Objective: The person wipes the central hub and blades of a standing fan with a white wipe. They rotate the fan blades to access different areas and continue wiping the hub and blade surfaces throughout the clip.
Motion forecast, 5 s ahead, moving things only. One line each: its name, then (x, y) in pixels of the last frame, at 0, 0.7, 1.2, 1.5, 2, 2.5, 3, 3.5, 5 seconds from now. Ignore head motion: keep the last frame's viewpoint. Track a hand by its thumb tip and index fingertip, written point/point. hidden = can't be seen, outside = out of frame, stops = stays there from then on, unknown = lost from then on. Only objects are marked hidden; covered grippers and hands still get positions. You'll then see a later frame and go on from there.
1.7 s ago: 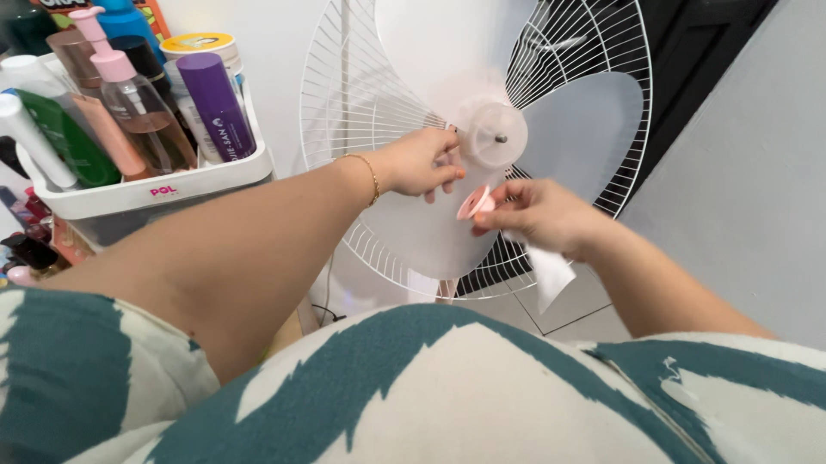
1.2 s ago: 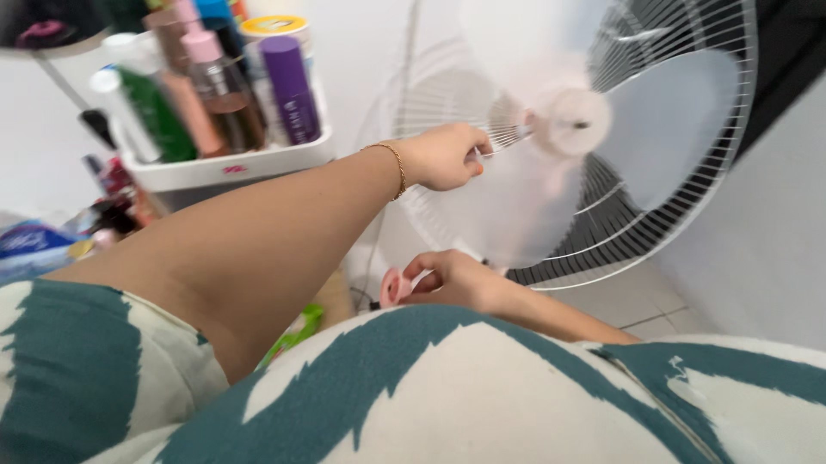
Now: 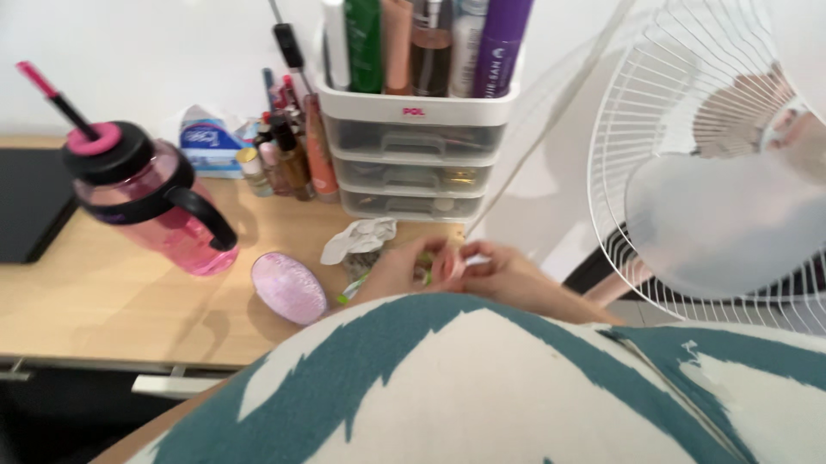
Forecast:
pink round fan cap: (449, 264) (538, 156) (521, 183) (536, 178) (536, 179) (533, 173) (529, 173) (532, 172) (512, 158)
white wipe: (478, 260) (595, 120) (543, 180) (555, 190) (548, 180) (578, 185) (562, 199) (568, 198) (536, 197)
left hand: (457, 285)/(446, 245) (549, 192)/(541, 139) (548, 216)/(543, 165) (545, 194)/(556, 136) (549, 216)/(546, 145) (548, 205)/(539, 128) (544, 206)/(537, 128) (547, 207)/(543, 119) (526, 185)/(510, 143)
right hand: (456, 285)/(453, 266) (613, 120)/(624, 90) (548, 189)/(549, 181) (551, 164)/(544, 175) (556, 188)/(556, 181) (589, 161)/(581, 153) (548, 180)/(553, 167) (554, 179)/(556, 169) (526, 161)/(524, 148)

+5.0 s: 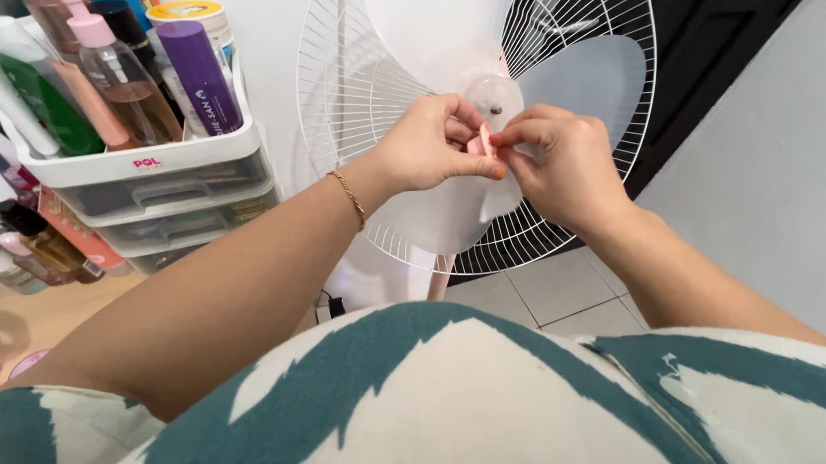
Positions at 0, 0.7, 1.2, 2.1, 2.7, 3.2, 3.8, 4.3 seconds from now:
pink round fan cap: (483, 144) (491, 151) (494, 143) (503, 142) (508, 150) (500, 140) (508, 169) (524, 152)
white wipe: (506, 184) (506, 192) (513, 171) (520, 189) (542, 166) (514, 176) (523, 194) (545, 141)
left hand: (497, 172)/(481, 129) (499, 168)/(494, 136) (500, 165)/(489, 133) (507, 176)/(500, 136) (513, 181)/(505, 144) (507, 156)/(482, 117) (519, 194)/(492, 109) (539, 175)/(494, 95)
right hand: (495, 148)/(493, 134) (515, 150)/(534, 144) (522, 129)/(526, 125) (520, 159)/(534, 125) (539, 141)/(539, 124) (533, 168)/(522, 137) (532, 171)/(512, 146) (577, 122)/(554, 125)

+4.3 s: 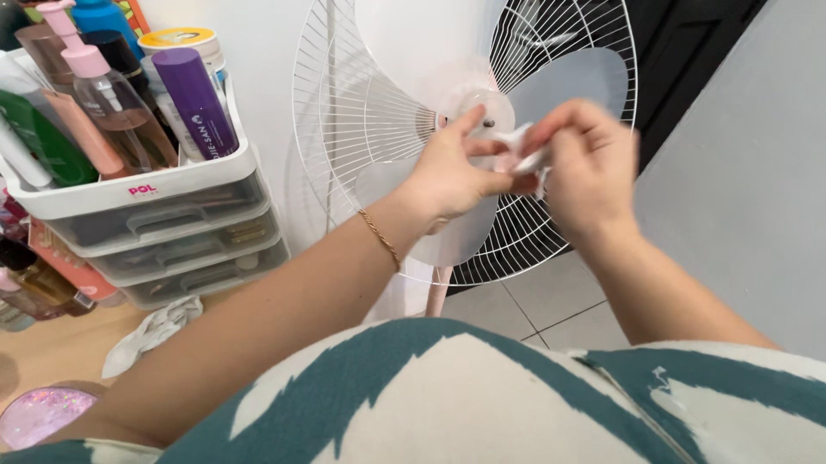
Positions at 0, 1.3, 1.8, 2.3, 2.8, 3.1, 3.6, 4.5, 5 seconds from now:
pink round fan cap: (510, 162) (505, 173) (502, 139) (513, 155) (490, 151) (456, 196) (276, 354) hidden hidden
white wipe: (529, 152) (534, 173) (510, 151) (524, 133) (499, 172) (510, 184) (546, 158) (557, 149) (549, 158)
left hand: (525, 184)/(479, 109) (485, 172)/(485, 160) (487, 152)/(494, 134) (495, 159)/(500, 135) (493, 166)/(487, 139) (445, 200)/(438, 164) (280, 351)/(281, 338) (460, 147)/(437, 114) (495, 143)/(458, 138)
right hand: (558, 133)/(537, 136) (551, 121)/(535, 125) (513, 146)/(519, 115) (536, 119)/(525, 126) (491, 150)/(490, 151) (529, 141)/(521, 150) (545, 107)/(537, 108) (501, 145)/(516, 96) (494, 143)/(507, 115)

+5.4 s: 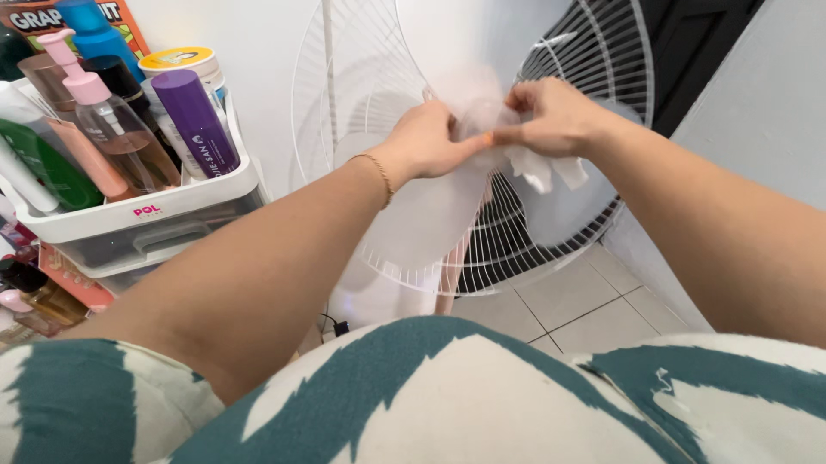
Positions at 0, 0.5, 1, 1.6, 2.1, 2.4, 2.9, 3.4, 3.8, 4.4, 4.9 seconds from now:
white wipe: (545, 169) (559, 168) (539, 207) (585, 148) (474, 147) (477, 163) (475, 160) (488, 170) (501, 154) (519, 119) (487, 176)
translucent three-blade fan propeller: (487, 129) (486, 141) (450, 197) (343, 89) (329, 76) (365, 111) (380, 128) (363, 101) (357, 97) (355, 88) (354, 81)
left hand: (487, 150)/(448, 140) (478, 169)/(446, 134) (448, 201)/(439, 192) (321, 91)/(352, 93) (304, 77)/(339, 80) (352, 117)/(377, 136) (372, 135)/(384, 149) (352, 107)/(370, 123) (346, 99)/(368, 118) (341, 86)/(370, 109) (338, 84)/(371, 109)
right hand: (494, 144)/(507, 124) (506, 159)/(505, 123) (503, 172)/(508, 129) (619, 112)/(597, 118) (471, 140)/(470, 127) (476, 142)/(474, 140) (474, 140)/(483, 139) (484, 153)/(490, 145) (509, 148)/(514, 140) (519, 96)/(526, 95) (460, 228)/(456, 205)

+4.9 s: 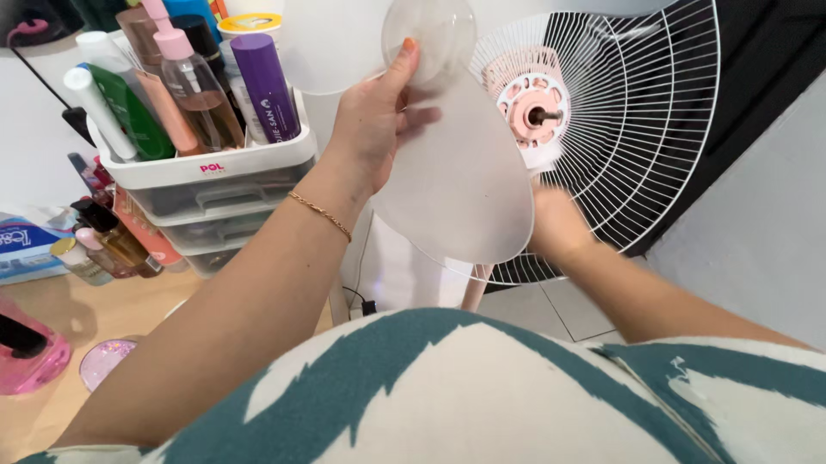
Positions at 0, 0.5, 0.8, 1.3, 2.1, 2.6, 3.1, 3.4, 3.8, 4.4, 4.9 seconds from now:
white wipe: (542, 160) (525, 164) (529, 176) (533, 165) (577, 69) (536, 126) (564, 121) (536, 133) (553, 160) (595, 121) (534, 129)
translucent three-blade fan propeller: (429, 39) (434, 84) (438, 102) (453, 63) (498, 113) (523, 159) (546, 147) (519, 151) (537, 163) (531, 155) (530, 144)
left hand: (406, 45)/(433, 77) (421, 92)/(430, 118) (424, 109)/(428, 122) (418, 51)/(459, 85) (517, 172)/(542, 176) (504, 156)/(553, 223) (516, 156)/(533, 161) (515, 156)/(536, 153) (532, 178)/(531, 148) (522, 163)/(534, 144) (522, 157)/(541, 136)
right hand: (506, 211)/(505, 188) (506, 233)/(485, 200) (518, 241)/(499, 213) (555, 170)/(552, 153) (614, 46)/(616, 34) (526, 136)/(535, 128) (560, 126)/(572, 127) (550, 148)/(548, 133) (552, 163)/(550, 154) (615, 107)/(594, 113) (545, 139)/(547, 127)

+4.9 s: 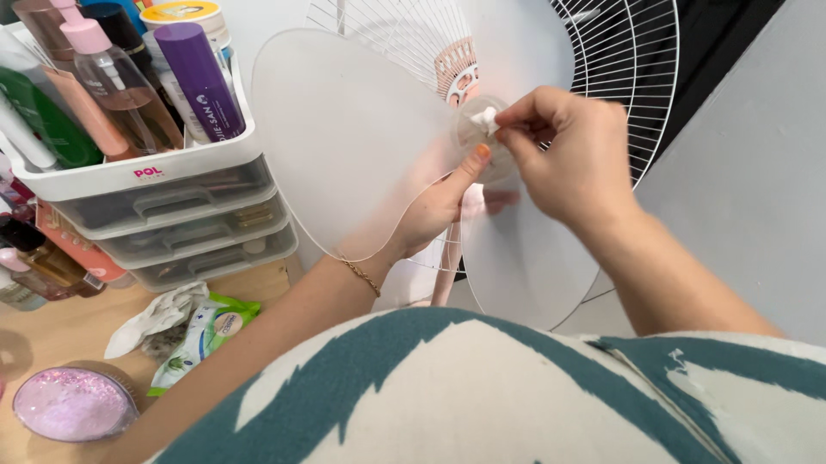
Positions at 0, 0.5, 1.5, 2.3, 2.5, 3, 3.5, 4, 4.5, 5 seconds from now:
white wipe: (490, 121) (494, 123) (574, 103) (544, 136) (542, 125) (530, 146) (518, 140) (528, 132) (529, 116) (550, 104)
translucent three-blade fan propeller: (488, 137) (483, 141) (494, 127) (504, 136) (506, 139) (486, 141) (486, 139) (486, 132) (486, 121) (489, 116)
left hand: (481, 150)/(499, 128) (493, 159)/(491, 138) (485, 134)/(505, 117) (504, 146)/(507, 108) (501, 151)/(503, 117) (489, 146)/(503, 131) (486, 149)/(497, 142) (486, 145)/(499, 123) (479, 143)/(485, 108) (479, 131)/(499, 105)
right hand: (503, 131)/(504, 119) (500, 136)/(500, 133) (588, 89)/(584, 69) (520, 135)/(519, 128) (517, 130)/(515, 110) (505, 140)/(499, 128) (504, 142)/(500, 132) (505, 125)/(502, 118) (497, 115)/(503, 111) (519, 103)/(516, 97)

